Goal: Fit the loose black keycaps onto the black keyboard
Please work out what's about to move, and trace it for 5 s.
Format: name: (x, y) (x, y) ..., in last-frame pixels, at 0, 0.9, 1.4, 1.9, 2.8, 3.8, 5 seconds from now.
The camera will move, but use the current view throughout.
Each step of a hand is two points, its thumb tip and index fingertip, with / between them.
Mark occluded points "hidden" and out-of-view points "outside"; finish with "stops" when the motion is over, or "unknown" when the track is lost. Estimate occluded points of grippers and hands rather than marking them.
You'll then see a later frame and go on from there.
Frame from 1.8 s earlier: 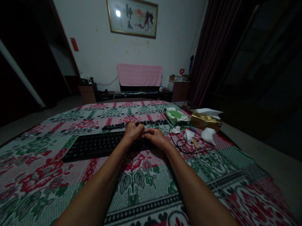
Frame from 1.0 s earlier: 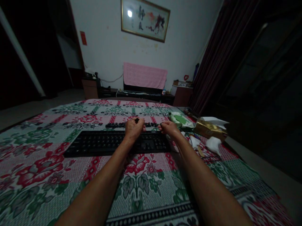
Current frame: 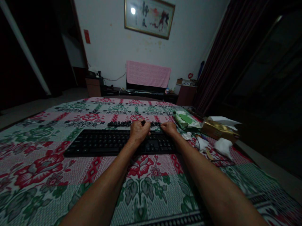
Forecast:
black keycap puller tool: (143, 123) (142, 123) (149, 125) (154, 129) (158, 127) (159, 128) (162, 127)
left hand: (149, 122)/(149, 127) (147, 122)/(148, 128) (152, 127)/(152, 133) (151, 133)/(153, 132) (143, 130)/(148, 126) (135, 136)/(133, 135) (134, 136)/(133, 135)
right hand: (162, 126)/(160, 126) (163, 128)/(162, 127) (157, 125)/(154, 122) (150, 129)/(148, 126) (154, 130)/(153, 129) (156, 130)/(156, 132) (159, 128)/(158, 126)

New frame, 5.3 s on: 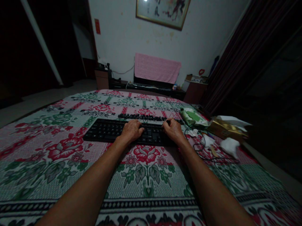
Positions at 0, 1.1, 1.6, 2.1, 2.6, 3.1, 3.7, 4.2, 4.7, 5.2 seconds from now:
black keycap puller tool: (168, 122) (164, 124) (167, 124) (168, 120) (163, 122) (161, 123) (161, 124) (173, 115) (171, 117) (169, 119)
small black keycap: hidden hidden hidden (159, 127) (153, 126) (153, 125) (152, 126) (167, 118) (166, 120) hidden
left hand: (143, 128)/(142, 127) (143, 128)/(141, 127) (143, 128)/(141, 127) (150, 127)/(149, 120) (151, 127)/(153, 125) (152, 128)/(151, 127) (150, 129)/(152, 127) (148, 125)/(150, 120) (147, 126)/(150, 122) (146, 127)/(148, 126)
right hand: (165, 122)/(164, 123) (161, 126)/(162, 124) (164, 125)/(164, 128) (161, 120)/(160, 123) (158, 120)/(157, 122) (166, 120)/(166, 119) (152, 127)/(152, 129) (168, 119)/(169, 119) (167, 123)/(166, 121) unknown

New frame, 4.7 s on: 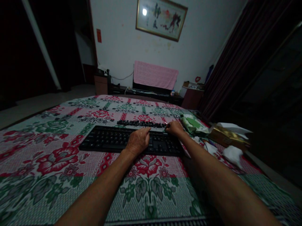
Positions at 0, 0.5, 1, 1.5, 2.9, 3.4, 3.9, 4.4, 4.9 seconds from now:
black keycap puller tool: (172, 124) (170, 126) (168, 128) (168, 130) (165, 129) (165, 131) (165, 130) (169, 129) (163, 129)
small black keycap: hidden hidden hidden hidden hidden hidden hidden (161, 137) (152, 134)
left hand: (148, 134)/(151, 129) (147, 135)/(149, 133) (151, 140)/(152, 139) (151, 140)/(152, 139) (152, 140)/(152, 139) (152, 140)/(152, 139) (152, 140)/(152, 139) (152, 140)/(152, 138) (152, 138)/(152, 135)

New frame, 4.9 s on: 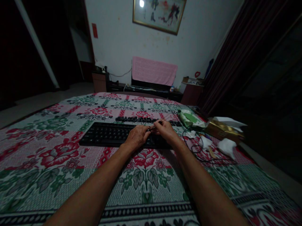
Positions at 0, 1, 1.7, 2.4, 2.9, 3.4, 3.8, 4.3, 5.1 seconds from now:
black keycap puller tool: (159, 124) (156, 128) (169, 120) (172, 126) (174, 131) hidden hidden hidden hidden
small black keycap: (150, 129) (148, 130) (162, 122) (159, 122) hidden hidden hidden hidden hidden
left hand: (149, 133)/(150, 130) (148, 134)/(148, 132) (146, 132)/(148, 128) (146, 132)/(148, 129) (144, 134)/(145, 132) (131, 145)/(133, 137) (133, 145)/(133, 137) (134, 145)/(133, 137) (137, 146)/(135, 139)
right hand: (154, 123)/(152, 126) (149, 132)/(150, 132) (164, 122)/(164, 123) (160, 123)/(160, 122) (171, 129)/(169, 129) (161, 145)/(159, 142) stops

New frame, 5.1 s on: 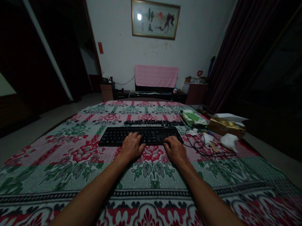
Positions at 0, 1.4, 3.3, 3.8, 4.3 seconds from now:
black keycap puller tool: hidden (168, 124) (165, 124) (162, 125) (159, 127)
left hand: (144, 144)/(142, 139) (147, 136)/(144, 133) (150, 131)/(152, 128) (146, 137)/(148, 134) (146, 138)/(147, 131)
right hand: (166, 143)/(164, 142) (163, 126)/(163, 125) (161, 126)/(161, 126) (160, 126)/(159, 126) (156, 128)/(156, 125)

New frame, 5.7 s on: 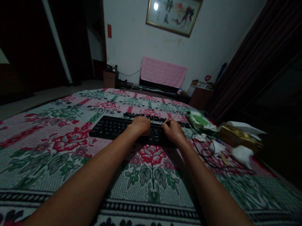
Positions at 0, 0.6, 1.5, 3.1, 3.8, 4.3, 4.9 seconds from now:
black keycap puller tool: (168, 124) (169, 125) (172, 124) (168, 113) (163, 117) (165, 121) (172, 120)
right hand: (164, 124)/(163, 125) (165, 125)/(164, 125) (166, 124)/(165, 126) (163, 115)/(162, 115) (162, 114)/(163, 113) (158, 121)/(159, 122) (164, 121)/(165, 121)

